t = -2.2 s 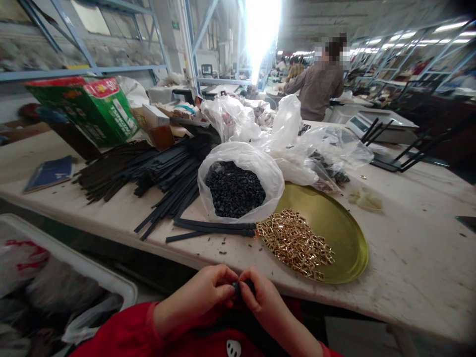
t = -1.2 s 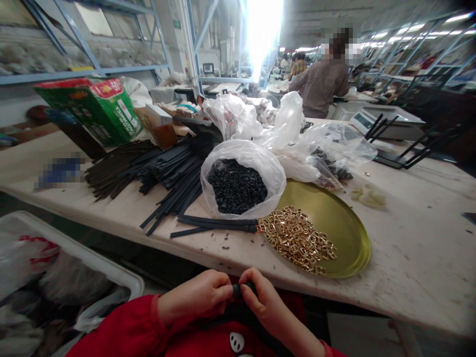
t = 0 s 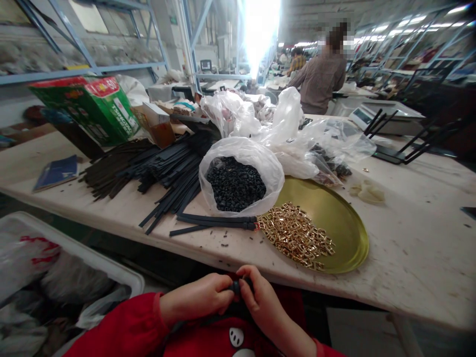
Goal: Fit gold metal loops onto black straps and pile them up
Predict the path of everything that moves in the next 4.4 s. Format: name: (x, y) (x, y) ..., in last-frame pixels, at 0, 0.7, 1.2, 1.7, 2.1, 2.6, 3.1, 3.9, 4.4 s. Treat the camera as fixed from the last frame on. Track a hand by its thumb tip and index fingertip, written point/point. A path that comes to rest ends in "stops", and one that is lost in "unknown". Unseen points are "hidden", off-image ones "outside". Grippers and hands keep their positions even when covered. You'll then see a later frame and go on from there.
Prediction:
black strap: (236, 288) (237, 292) (189, 244) (212, 233) (211, 232) stops
black strap: hidden hidden hidden hidden (177, 194) (224, 237) (224, 230) (224, 248) (228, 250)
left hand: (237, 295)/(233, 309) (240, 297)/(232, 318) (231, 244)/(232, 246) (187, 189)/(187, 190) (174, 194)/(174, 192) (216, 262)/(219, 249) (230, 230)/(235, 225) (232, 246)/(241, 240) (233, 251)/(240, 253)
right hand: (242, 282)/(237, 278) (243, 289)/(234, 286) (244, 244)/(242, 243) (248, 236)/(244, 233) (251, 236)/(247, 230) (228, 232)/(225, 233) (250, 196)/(250, 195) (258, 218)/(253, 213) (260, 228)/(257, 224)

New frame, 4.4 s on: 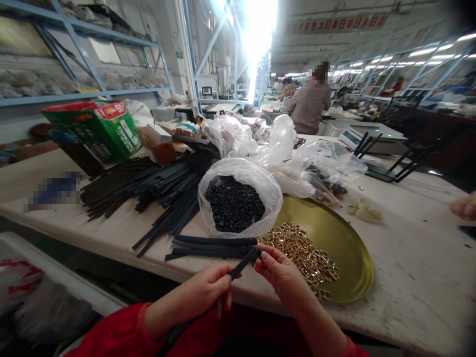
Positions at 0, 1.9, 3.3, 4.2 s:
black strap: (229, 278) (222, 299) (244, 257) (244, 271)
gold metal loop: hidden hidden (255, 265) (253, 286)
right hand: (262, 253)/(259, 247) (245, 275)/(244, 275) (257, 266)/(252, 260) (252, 289)/(251, 290)

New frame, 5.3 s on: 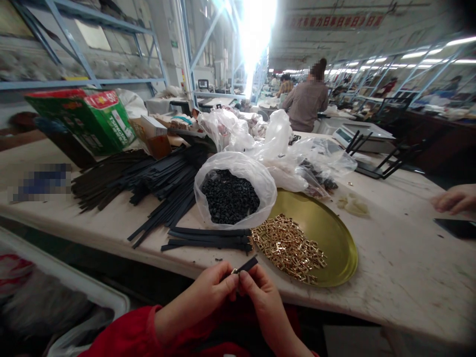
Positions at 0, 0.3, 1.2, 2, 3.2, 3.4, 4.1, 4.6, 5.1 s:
black strap: (241, 270) (240, 272) (233, 258) (218, 232) (229, 260) (231, 260) (233, 259) (234, 262) (232, 269)
gold metal loop: (235, 272) (236, 273) (228, 259) hidden hidden hidden hidden hidden hidden
small black keeper loop: hidden hidden hidden (243, 206) (240, 254) (237, 258) (236, 257) (238, 261) (235, 269)
left hand: (241, 277)/(238, 289) (243, 279)/(238, 287) (232, 262)/(238, 258) (222, 232)/(222, 238) (232, 262)/(235, 270) (232, 264)/(236, 272) (231, 263)/(235, 271) (233, 265)/(235, 276) (231, 273)/(237, 269)
right hand: (242, 272)/(240, 280) (245, 270)/(243, 281) (247, 230)/(242, 235) (243, 206)/(241, 209) (242, 256)/(236, 242) (239, 262)/(232, 247) (238, 260)/(235, 250) (239, 262)/(235, 252) (239, 265)/(241, 267)

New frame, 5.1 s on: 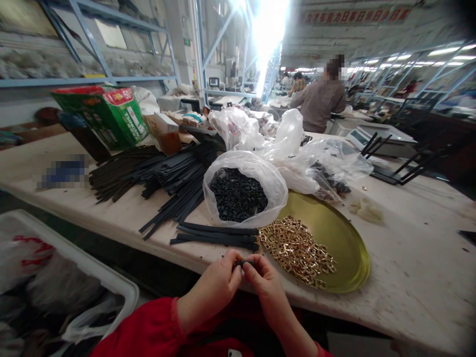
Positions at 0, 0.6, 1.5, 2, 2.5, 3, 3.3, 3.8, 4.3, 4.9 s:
black strap: (239, 266) (240, 275) (235, 289) (232, 308) (237, 320) (238, 323) (239, 321) (238, 270) (218, 249) (217, 247)
small black keeper loop: (242, 267) (245, 276) (240, 286) hidden hidden hidden hidden hidden hidden hidden
left hand: (239, 270)/(244, 267) (239, 274)/(238, 266) (239, 292)/(238, 290) (236, 310)/(241, 308) (234, 320)/(242, 321) (240, 326)/(244, 314) (238, 316)/(236, 332) (238, 266)/(235, 269) (204, 209)/(203, 210) (187, 221)/(190, 217)
right hand: (247, 263)/(248, 265) (251, 269)/(245, 275) (243, 274)/(253, 281) (239, 303)/(240, 308) (245, 313)/(238, 308) (244, 317)/(235, 311) (247, 305)/(238, 299) (250, 265)/(244, 261) (248, 257)/(252, 250) (251, 248)/(251, 238)

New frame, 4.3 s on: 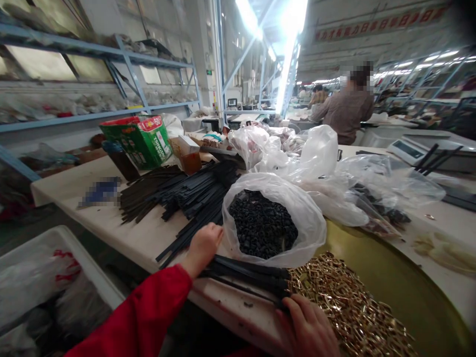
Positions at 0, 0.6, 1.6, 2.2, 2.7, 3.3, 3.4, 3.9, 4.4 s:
black strap: (239, 287) (244, 298) (246, 301) stops
black strap: hidden (206, 248) (236, 275) (238, 294) (244, 303) (259, 282) (259, 282) (266, 299) (205, 298)
small black keeper loop: hidden hidden hidden (288, 235) (293, 235) (284, 266) (283, 268) (274, 293) hidden
left hand: (225, 238)/(224, 239) (208, 259)/(210, 252) (244, 267)/(250, 271) (248, 281)/(254, 280) (255, 291)/(261, 287) (261, 285)/(263, 296) (260, 286)/(262, 298) (266, 307)/(268, 324) unknown
right hand: (282, 315)/(284, 302) (287, 307)/(285, 289) (271, 232)/(269, 221) (291, 245)/(286, 235) (299, 246)/(287, 241) (285, 267)/(286, 264) (288, 267)/(288, 265) (278, 299)/(276, 285) outside/(270, 352)

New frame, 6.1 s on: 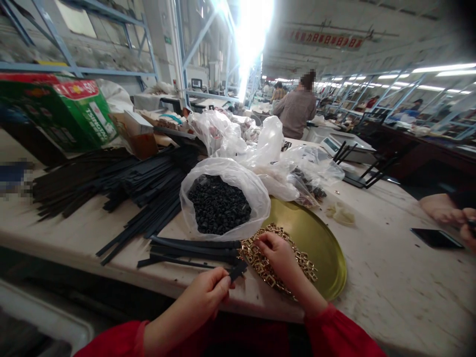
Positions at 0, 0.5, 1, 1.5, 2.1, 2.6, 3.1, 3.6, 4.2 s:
black strap: (234, 274) (224, 273) (226, 276) (233, 295) (230, 293) (235, 300) (220, 266) (207, 244) (215, 288)
gold metal loop: (255, 240) (232, 289) (238, 280) (226, 296) (223, 297) (224, 304) hidden hidden hidden
small black keeper loop: hidden hidden hidden hidden hidden hidden hidden (227, 222) (229, 282)
left hand: (232, 277)/(229, 293) (229, 282)/(232, 287) (226, 286)/(227, 299) (228, 309)/(230, 320) (227, 306)/(221, 310) (230, 310)/(220, 319) (220, 272)/(222, 278) (208, 246)/(208, 256) (217, 290)/(217, 306)
right hand: (257, 242)/(254, 245) (224, 301)/(221, 273) (239, 282)/(238, 278) (231, 297)/(230, 291) (233, 289)/(231, 300) (232, 301)/(234, 309) (235, 230)/(233, 234) (228, 223)/(224, 223) (230, 276)/(218, 282)

